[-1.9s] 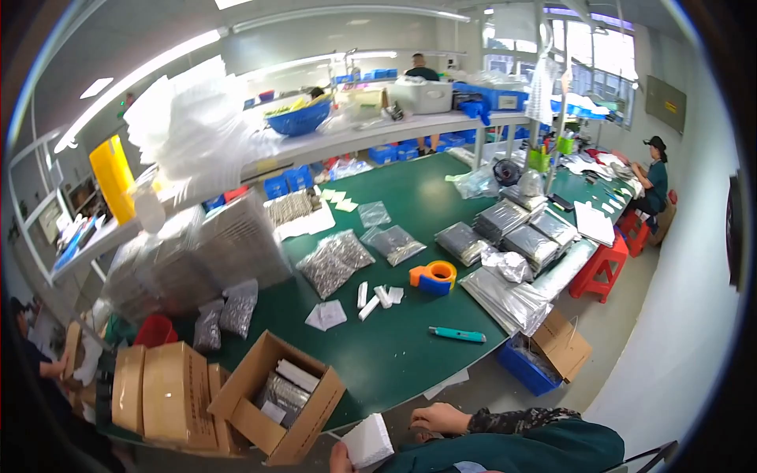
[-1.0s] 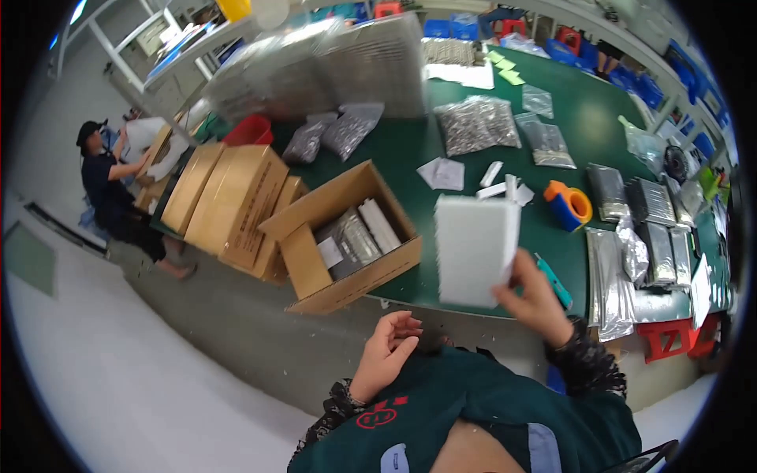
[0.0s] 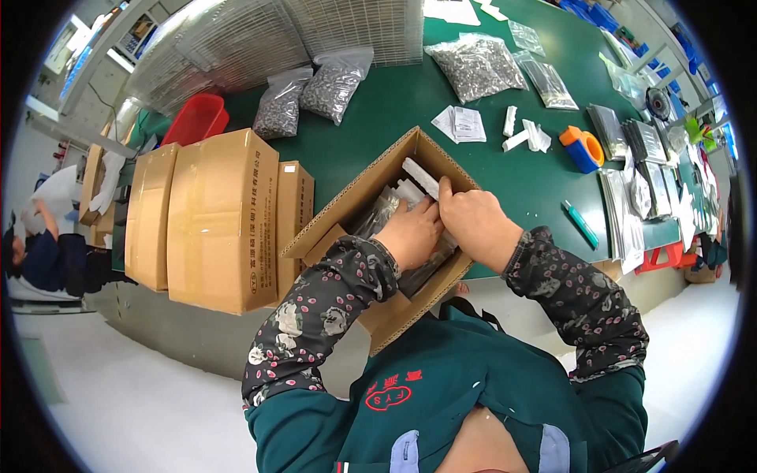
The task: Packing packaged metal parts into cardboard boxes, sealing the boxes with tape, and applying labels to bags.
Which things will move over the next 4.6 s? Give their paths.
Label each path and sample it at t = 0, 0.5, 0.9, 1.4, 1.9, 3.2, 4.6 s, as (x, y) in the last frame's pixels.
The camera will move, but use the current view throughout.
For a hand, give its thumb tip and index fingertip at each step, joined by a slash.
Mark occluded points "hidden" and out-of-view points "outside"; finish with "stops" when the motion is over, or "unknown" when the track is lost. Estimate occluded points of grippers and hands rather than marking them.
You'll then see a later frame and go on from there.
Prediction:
white foam sheet: (422, 180) (445, 209) (449, 207) (444, 200) hidden hidden hidden
small brown cardboard box of metal parts: (390, 236) (399, 244) (405, 239) (397, 239) (387, 251) (391, 250) (423, 259)
left hand: (435, 250)/(438, 222) (419, 220)/(432, 187) (434, 238)/(444, 202) (416, 261)/(425, 215) (362, 332)/(342, 300) (398, 251)/(394, 245) (420, 244)/(396, 214)
right hand: (458, 217)/(449, 180) (468, 216)/(458, 185) (481, 214)/(478, 185) (465, 212)/(446, 164) (458, 251)/(417, 223) (380, 180)/(366, 163) (441, 223)/(446, 205)

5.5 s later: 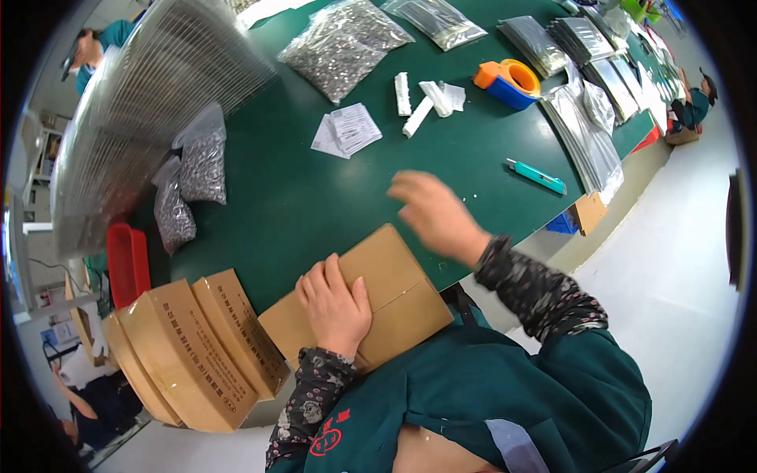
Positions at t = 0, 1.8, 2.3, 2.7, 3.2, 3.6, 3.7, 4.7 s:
small brown cardboard box of metal parts: (361, 302) (347, 301) (346, 298) (353, 290) (392, 276) (390, 278) (391, 280) (402, 273)
orange and blue tape dispenser: (509, 84) (509, 84) (509, 84) (509, 84) (509, 84) (509, 84) (509, 84) (400, 186)
left hand: (358, 282)/(333, 259) (352, 280)/(331, 256) (324, 294)/(290, 282) (334, 289)/(299, 283) (369, 263)/(336, 246) (355, 267)/(329, 254) (356, 267)/(331, 253) (363, 254)/(334, 241)
right hand: (408, 215)/(398, 193) (362, 314)/(347, 275) (346, 282)/(338, 239) (359, 280)/(348, 239) (408, 256)/(399, 212) (456, 139)/(460, 102) (480, 105)/(492, 72) (436, 204)/(375, 141)

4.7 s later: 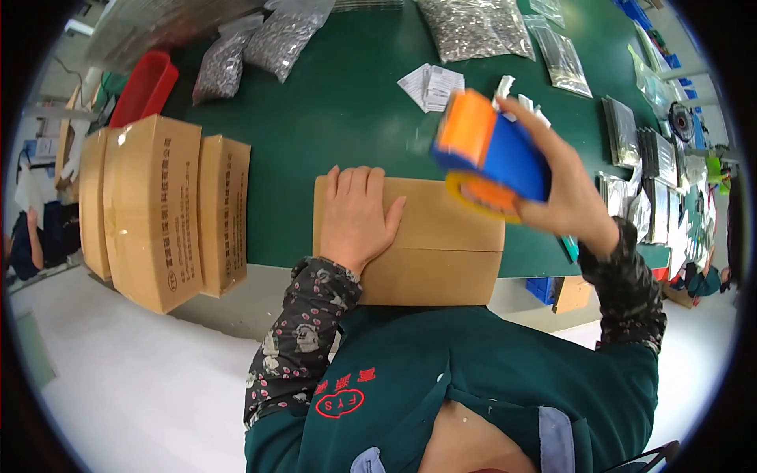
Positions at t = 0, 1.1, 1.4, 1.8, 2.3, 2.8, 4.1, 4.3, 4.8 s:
small brown cardboard box of metal parts: (409, 241) (409, 226) (409, 226) (409, 226) (397, 240) (408, 237) (412, 230) (430, 229) (409, 204)
orange and blue tape dispenser: (491, 157) (440, 248) (373, 256) (349, 259) (350, 257) (477, 263) (524, 242) (537, 241) (550, 276)
left hand: (396, 201)/(377, 173) (390, 227)/(407, 241) (287, 227)/(301, 234) (319, 222)/(330, 232) (322, 229)/(325, 223) (332, 236)/(316, 219) (433, 187)/(423, 170) (463, 240)/(474, 212) (475, 259)/(480, 250)
right hand: (509, 193)/(498, 108) (488, 272)/(430, 229) (422, 281)/(370, 238) (400, 281)/(347, 236) (407, 280)/(348, 237) (505, 292)/(467, 243) (489, 268)/(494, 261) (536, 264)/(536, 245) (533, 302)/(555, 266)

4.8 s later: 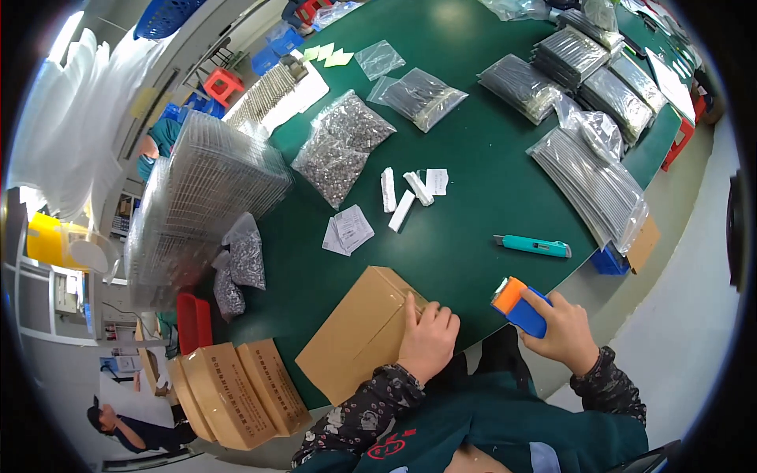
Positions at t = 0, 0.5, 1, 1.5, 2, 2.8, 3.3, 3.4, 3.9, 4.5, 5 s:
orange and blue tape dispenser: (523, 307) (470, 357) (471, 362) (456, 349) (476, 360) (485, 383) (426, 450) (420, 452) (433, 425) (420, 414) (364, 459)
left hand: (451, 337)/(452, 327) (445, 319)/(456, 311) (362, 266)/(363, 267) (369, 261)/(364, 254) (318, 312)/(294, 291) (349, 360)/(336, 344) (403, 413)/(414, 409) (403, 410)/(407, 410) (326, 284)/(327, 287) (309, 304)/(301, 288) (360, 420)/(364, 420)
right hand: (527, 337)/(526, 293) (485, 379)/(480, 339) (485, 386)/(477, 347) (472, 376)/(465, 334) (490, 385)/(483, 348) (487, 391)/(488, 362) (448, 454)/(434, 441) (440, 457)/(427, 444) (447, 438)/(446, 412) (435, 426)/(430, 400) (390, 466)/(374, 452)

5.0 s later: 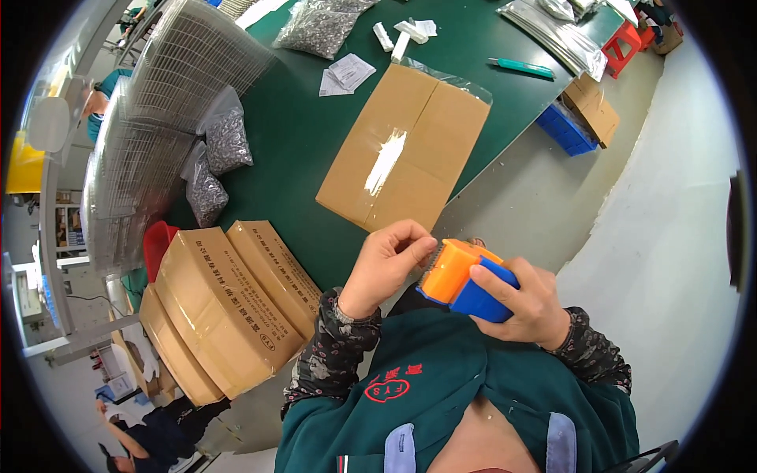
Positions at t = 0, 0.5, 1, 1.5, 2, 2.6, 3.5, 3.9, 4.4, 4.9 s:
small brown cardboard box of metal parts: (405, 150) (405, 150) (405, 150) (405, 150) (410, 155) (404, 168) (394, 162) (401, 173) (402, 169) (420, 146)
orange and blue tape dispenser: (468, 281) (483, 297) (453, 275) (536, 113) (519, 78) stops
left hand: (429, 241)/(431, 246) (306, 186)/(301, 194) (316, 181)/(312, 173) (325, 118)/(318, 110) (396, 87)/(393, 89) (379, 91)/(379, 92) (459, 260)/(464, 252) (414, 251)/(444, 258) (423, 245)/(448, 255) (359, 243)/(321, 235)
right hand: (483, 313)/(471, 270) (495, 324)/(488, 281) (453, 285)/(447, 249) (534, 144)/(529, 110) (464, 134)/(456, 120) (459, 86)/(442, 84) (338, 159)/(322, 156) (327, 215)/(334, 208) (325, 182)/(311, 184) (438, 63)/(428, 64)

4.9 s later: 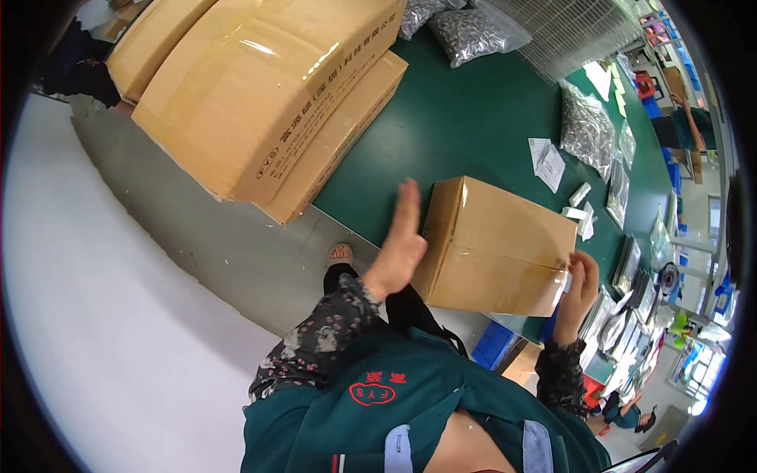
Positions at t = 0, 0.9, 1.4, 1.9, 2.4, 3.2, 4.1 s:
small brown cardboard box of metal parts: (497, 248) (436, 216) (388, 167) (434, 167) stops
flattened cardboard box: (524, 367) (524, 367) (524, 367) (524, 367) (524, 367) (524, 367) (556, 411)
left hand: (428, 237)/(411, 178) (349, 240)/(312, 228) (279, 221)/(286, 198) (395, 303)/(395, 286) (416, 347)/(444, 338) (415, 347)/(412, 338) (484, 368)/(483, 359)
right hand: (579, 266)/(575, 254) (521, 164)/(508, 164) (453, 135)/(457, 111) (505, 297)/(518, 275) (447, 369)/(449, 359) (482, 378)/(476, 375) (505, 428)/(504, 425)

